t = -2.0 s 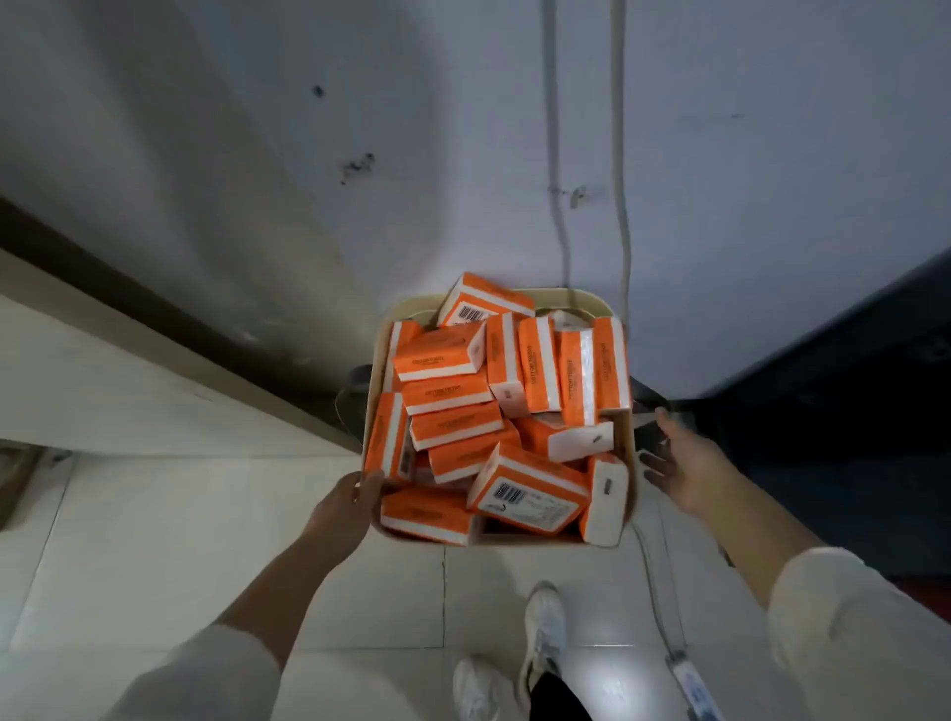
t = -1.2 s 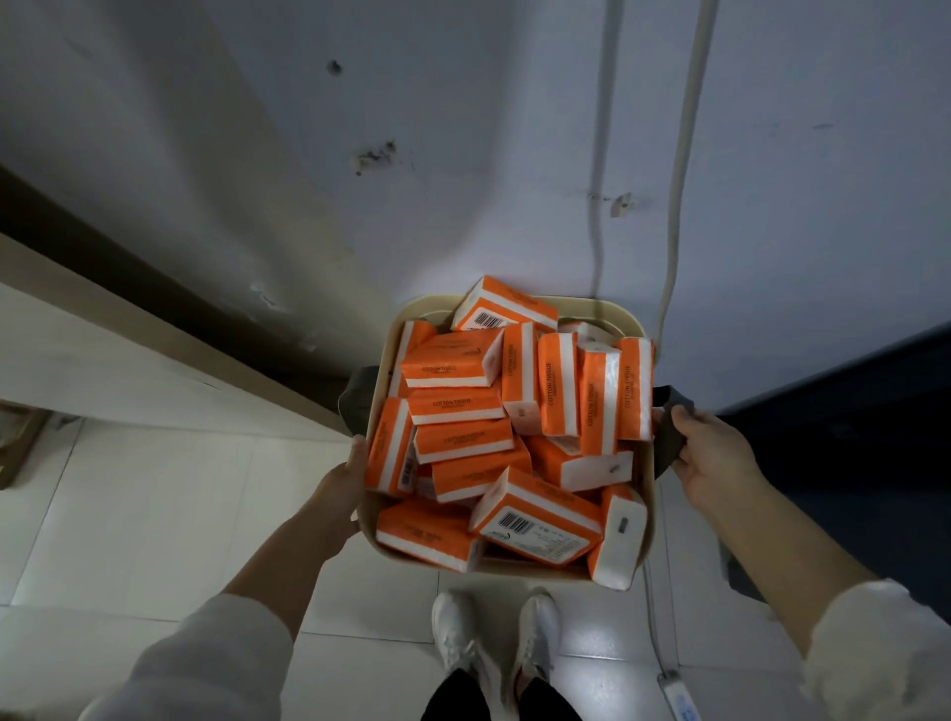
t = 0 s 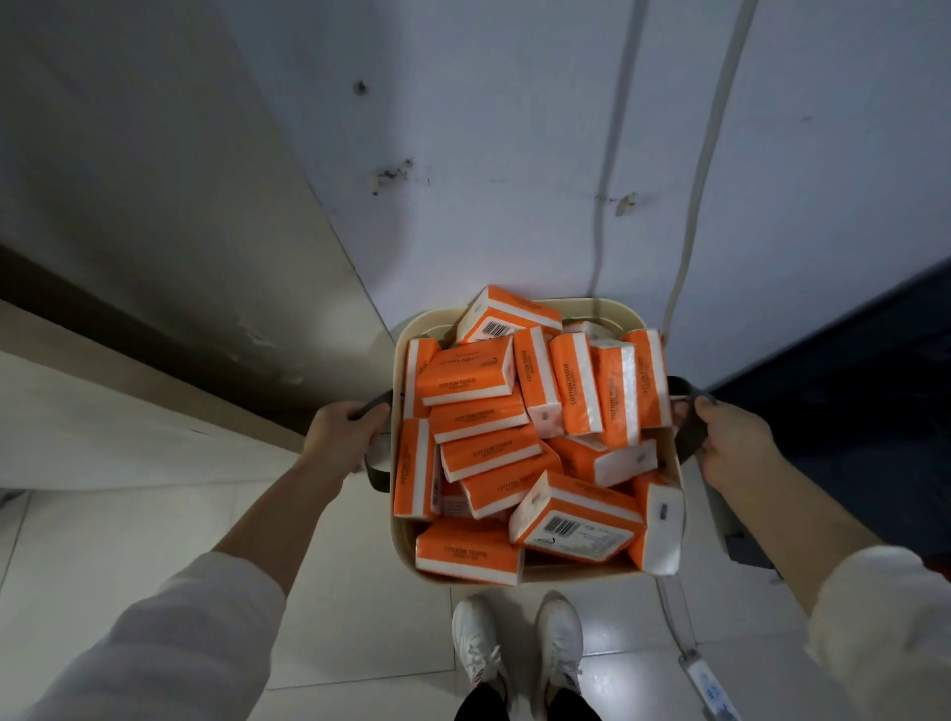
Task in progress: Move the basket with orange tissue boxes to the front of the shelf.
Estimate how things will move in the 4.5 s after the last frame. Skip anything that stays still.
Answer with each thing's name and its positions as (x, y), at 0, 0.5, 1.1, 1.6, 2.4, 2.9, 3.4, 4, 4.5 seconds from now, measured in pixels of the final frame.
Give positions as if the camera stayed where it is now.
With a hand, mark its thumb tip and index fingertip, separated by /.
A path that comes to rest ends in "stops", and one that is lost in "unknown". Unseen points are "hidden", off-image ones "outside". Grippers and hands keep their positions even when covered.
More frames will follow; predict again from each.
beige basket with dark handles: (535, 443) (545, 481) (583, 531) (582, 629) outside hidden hidden hidden hidden
left hand: (386, 404)/(386, 425) (356, 425)/(356, 444) (297, 473)/(300, 495) (334, 469)/(323, 484) (739, 655)/(723, 679) outside unknown
right hand: (689, 402)/(683, 403) (730, 415)/(709, 415) (849, 426)/(848, 438) (928, 602)/(891, 585) outside unknown

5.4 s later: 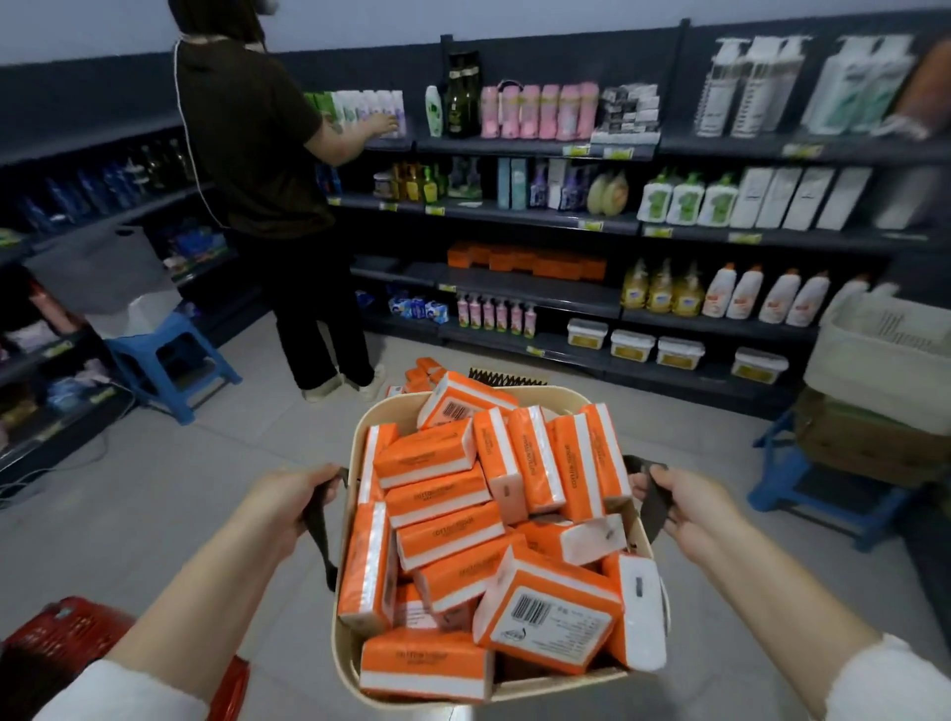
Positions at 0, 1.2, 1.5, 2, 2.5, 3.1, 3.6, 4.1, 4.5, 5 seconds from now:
beige basket with dark handles: (499, 547) (604, 346) (640, 326) (678, 283) (660, 259) (674, 248) (721, 244) (738, 241) (713, 239) (688, 255)
left hand: (336, 465)/(345, 475) (539, 283)/(539, 284) (571, 273)/(570, 279) (601, 250)/(605, 250) (599, 234)/(602, 233) (622, 224)/(624, 223) (670, 224)/(671, 222) (703, 224)/(700, 218) (706, 219)/(698, 213) (690, 231)/(682, 229)
right hand: (651, 467)/(642, 469) (723, 342)/(718, 346) (745, 316)/(737, 319) (767, 260)/(756, 262) (737, 244)/(730, 243) (746, 242)/(740, 241) (794, 247)/(787, 249) (813, 256)/(807, 248) (774, 268)/(772, 262) (736, 284)/(736, 282)

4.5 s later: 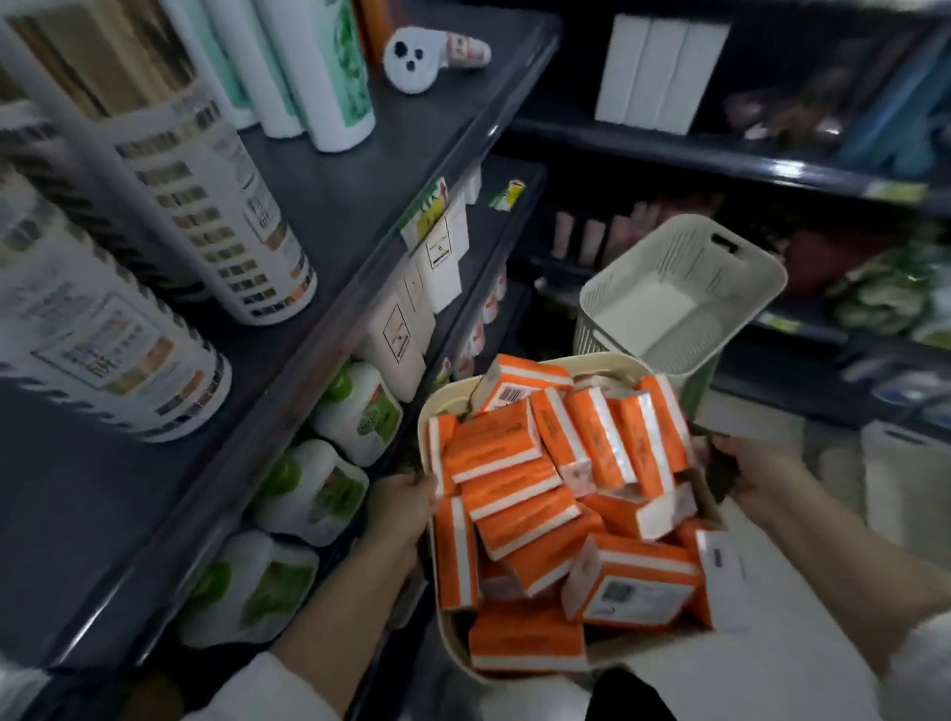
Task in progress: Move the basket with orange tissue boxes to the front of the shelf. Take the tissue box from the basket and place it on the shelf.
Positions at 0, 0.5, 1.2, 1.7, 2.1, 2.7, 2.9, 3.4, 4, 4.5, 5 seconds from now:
beige basket with dark handles: (572, 517) (601, 599) (588, 649) (542, 647) (518, 631) (510, 637) (508, 641) stops
orange tissue pack: (600, 437) (600, 437) (600, 437) (600, 437) (600, 437) (600, 437) (600, 437) (600, 437) (540, 628) (526, 623) (489, 631)
orange tissue pack: (666, 422) (666, 422) (666, 422) (666, 422) (666, 422) (666, 422) (666, 422) (666, 422) (666, 422) (666, 422) (564, 607)
left hand: (435, 478)/(434, 505) (455, 532)/(459, 562) (457, 663)/(470, 676) (446, 648)/(457, 654) (444, 600)/(449, 612) (454, 600)/(448, 605) (462, 622)/(458, 625) (507, 660)/(508, 641) (560, 644)/(538, 603) (528, 631)/(517, 616) (491, 636)/(479, 620)
right hand: (714, 445)/(699, 440) (752, 541)/(740, 536) (687, 569)/(678, 569) (621, 602)/(616, 601) (590, 629)/(591, 632) (584, 635)/(582, 636) (588, 642)/(585, 641) (566, 615)/(581, 594) (555, 599)/(569, 590) (566, 584)/(577, 572) (561, 590)/(579, 571)

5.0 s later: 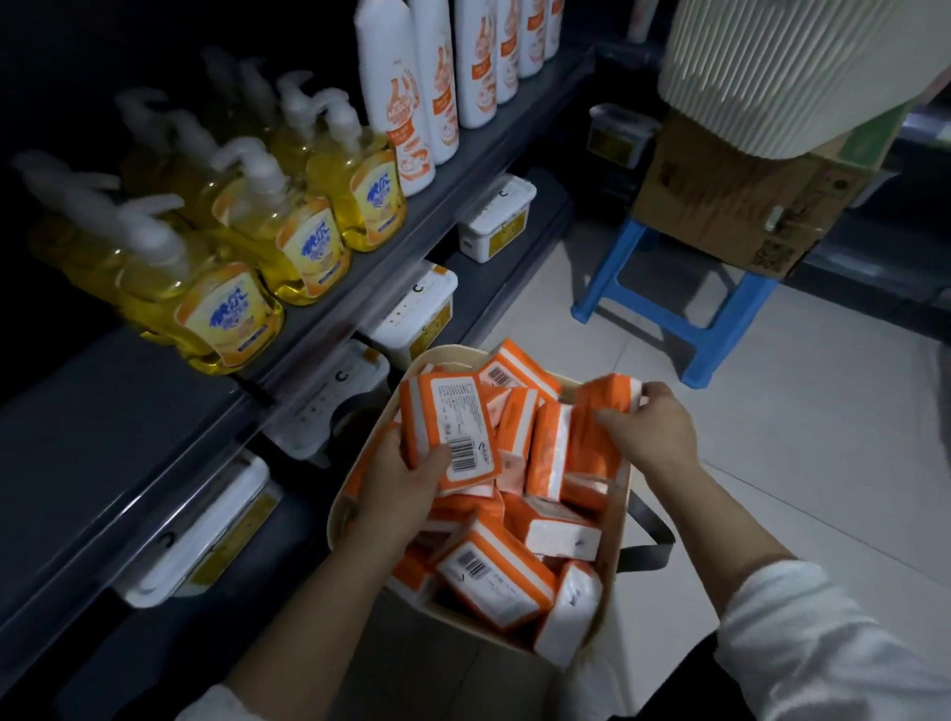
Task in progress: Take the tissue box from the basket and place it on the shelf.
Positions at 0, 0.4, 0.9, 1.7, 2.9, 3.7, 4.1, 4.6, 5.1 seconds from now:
orange tissue pack: (450, 428) (393, 437) (196, 481) outside hidden hidden outside outside outside
orange tissue pack: (602, 425) (471, 404) (127, 481) outside outside outside outside outside outside
left hand: (453, 439)/(436, 421) (367, 469)/(345, 447) (75, 549)/(28, 516) outside unknown
right hand: (596, 408)/(631, 390) (484, 405)/(494, 370) (154, 451)/(132, 401) unknown

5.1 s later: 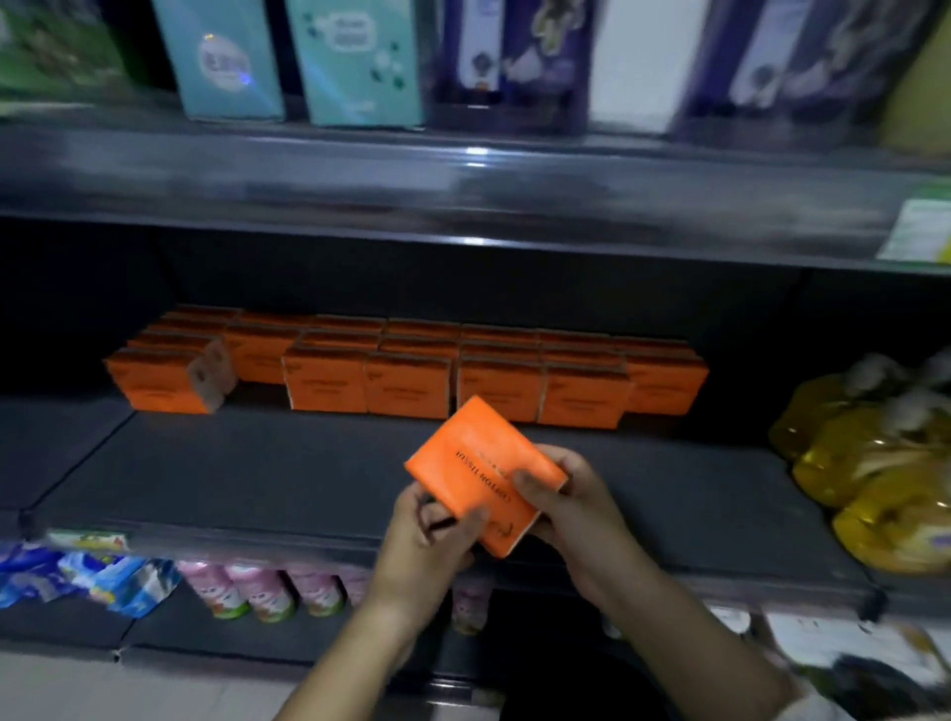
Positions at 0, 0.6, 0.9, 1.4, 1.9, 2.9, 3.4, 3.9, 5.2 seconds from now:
orange tissue pack: (486, 474) (641, 506) (692, 440) (664, 402) stops
orange tissue pack: hidden hidden hidden hidden hidden outside outside outside (753, 588)
orange tissue pack: hidden hidden hidden hidden hidden outside outside outside (868, 615)
left hand: (477, 510)/(456, 484) (621, 502)/(636, 449) (610, 521)/(612, 461) (583, 524)/(592, 469) (714, 590)/(701, 538) outside/(903, 699) outside (872, 705)/(820, 646) (770, 620)/(745, 558)
right hand: (501, 474)/(513, 455) (666, 514)/(655, 467) (713, 442)/(723, 418) (708, 391)/(696, 368) (798, 562)/(802, 530) outside outside outside (896, 658)/outside

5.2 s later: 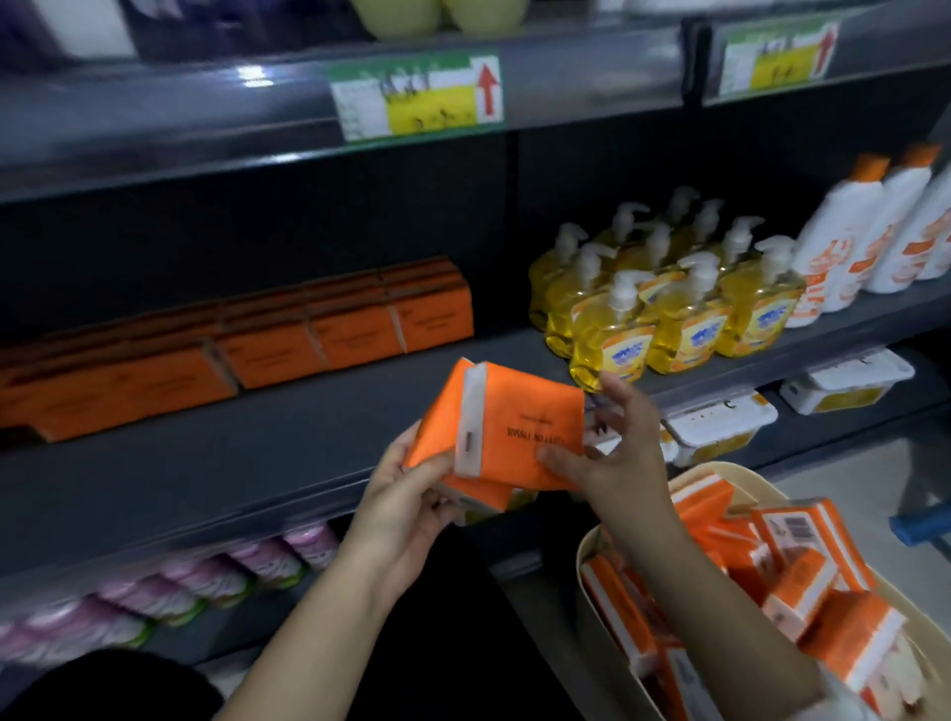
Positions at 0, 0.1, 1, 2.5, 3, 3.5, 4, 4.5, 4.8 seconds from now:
orange tissue pack: (453, 439) (404, 431) outside outside outside outside outside stops
orange tissue pack: (520, 425) (477, 415) (170, 430) outside outside outside outside outside outside
left hand: (461, 457)/(451, 418) (415, 452)/(405, 411) outside outside outside outside outside outside outside
right hand: (533, 448)/(588, 372) (487, 441)/(554, 384) (172, 422)/(182, 364) outside outside outside outside outside outside

